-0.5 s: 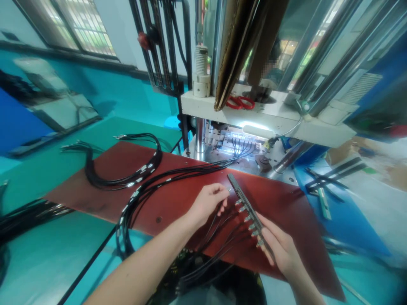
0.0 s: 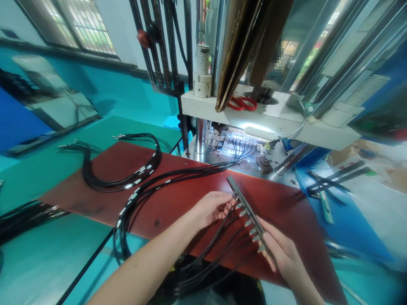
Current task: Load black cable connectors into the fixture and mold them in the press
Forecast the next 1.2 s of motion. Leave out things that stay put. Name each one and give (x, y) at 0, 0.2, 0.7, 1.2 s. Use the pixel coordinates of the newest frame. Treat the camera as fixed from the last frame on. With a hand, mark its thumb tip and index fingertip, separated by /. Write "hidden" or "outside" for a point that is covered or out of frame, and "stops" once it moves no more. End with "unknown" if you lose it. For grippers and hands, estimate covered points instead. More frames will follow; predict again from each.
black cable bundle with connectors: (213, 252) (214, 252) (219, 264) (212, 252)
left hand: (234, 197)/(233, 204) (239, 206)/(234, 208) (240, 217)/(237, 222) (226, 192)/(228, 198)

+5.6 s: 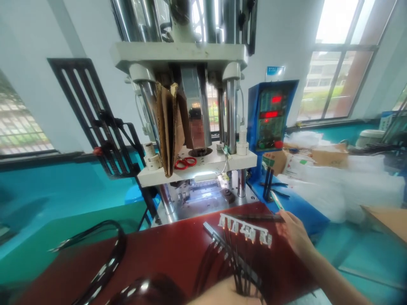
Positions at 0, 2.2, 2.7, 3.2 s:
black cable bundle with connectors: (207, 267) hidden outside outside
metal fixture bar: (254, 218) hidden hidden (247, 229)

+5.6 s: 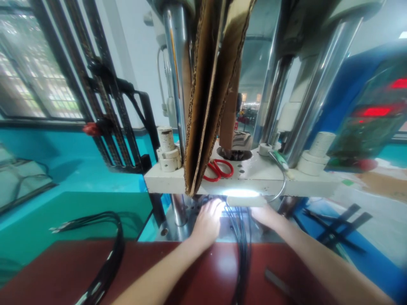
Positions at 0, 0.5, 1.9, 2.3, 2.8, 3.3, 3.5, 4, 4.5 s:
left hand: (222, 218)/(227, 207) (210, 217)/(225, 207) (243, 215)/(243, 199) (242, 211)/(242, 198) (244, 210)/(243, 196) (244, 210)/(243, 196) (240, 206)/(240, 195) (237, 207)/(237, 200) (234, 204)/(232, 197)

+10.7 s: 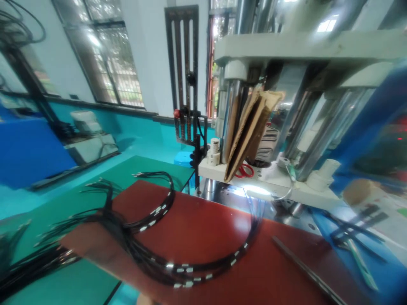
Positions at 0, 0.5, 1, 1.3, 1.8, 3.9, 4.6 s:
curled black cable bundle: (151, 219) (151, 219) (151, 219) (152, 213) (172, 210) (176, 201) (176, 201)

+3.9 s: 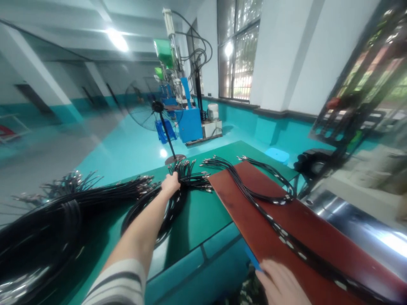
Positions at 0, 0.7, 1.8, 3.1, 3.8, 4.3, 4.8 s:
long black cable bundle: (162, 195) (177, 178) (374, 275) (363, 270) (352, 267) (363, 273) (354, 267)
left hand: (178, 184)/(177, 177) (206, 169)/(215, 158) unknown
right hand: (277, 287)/(258, 273) outside/(258, 275) unknown

